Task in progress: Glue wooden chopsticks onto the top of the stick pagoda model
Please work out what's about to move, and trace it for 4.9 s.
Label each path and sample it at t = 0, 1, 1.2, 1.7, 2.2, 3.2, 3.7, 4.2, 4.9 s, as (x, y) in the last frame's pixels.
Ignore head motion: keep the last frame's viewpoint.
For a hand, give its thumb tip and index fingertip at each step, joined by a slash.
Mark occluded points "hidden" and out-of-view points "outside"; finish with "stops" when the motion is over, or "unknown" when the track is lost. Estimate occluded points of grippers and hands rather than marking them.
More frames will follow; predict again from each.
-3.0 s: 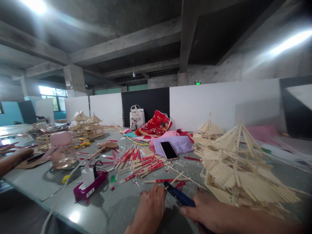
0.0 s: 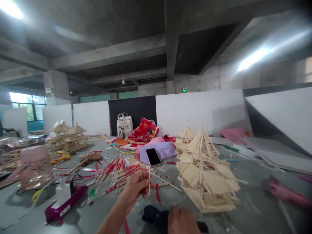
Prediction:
dark blue cutting pliers: (162, 218) (168, 207) stops
bare wooden chopstick piece: (149, 179) (194, 160) hidden hidden hidden hidden hidden (204, 146) (177, 159)
left hand: (151, 178)/(151, 179) (201, 161)/(196, 160) (206, 153)/(202, 149) (205, 146)/(201, 143) (204, 145)/(200, 141) (205, 145)/(202, 141) (205, 145)/(202, 142) (205, 145)/(202, 142) (179, 161)/(177, 156)
right hand: (171, 214)/(169, 214) (231, 175)/(226, 172) (232, 162)/(228, 162) (219, 160)/(219, 152) (212, 157)/(213, 147) (213, 157)/(214, 149) (212, 157)/(213, 149) (225, 172)/(223, 162) outside

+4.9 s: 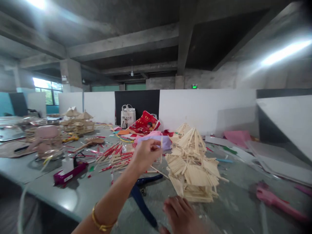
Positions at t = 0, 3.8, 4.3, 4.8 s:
dark blue cutting pliers: (138, 192) (130, 188) (140, 183) (140, 183)
bare wooden chopstick piece: (161, 150) (107, 169) (160, 153) (187, 139)
left hand: (163, 151)/(163, 146) (110, 169)/(110, 169) (161, 152)/(161, 152) (191, 142)/(192, 142)
right hand: (160, 220)/(164, 213) (138, 198)/(147, 190) unknown

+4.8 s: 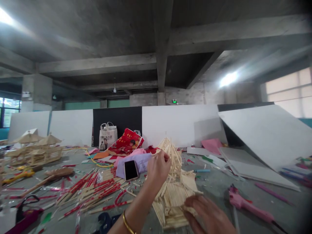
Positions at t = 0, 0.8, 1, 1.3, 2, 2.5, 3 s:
right hand: (189, 207)/(185, 203) (175, 171)/(177, 160) (175, 169)/(176, 159) (175, 168)/(175, 159) (174, 170)/(175, 159) (176, 170)/(178, 159) (212, 177)/(214, 166)

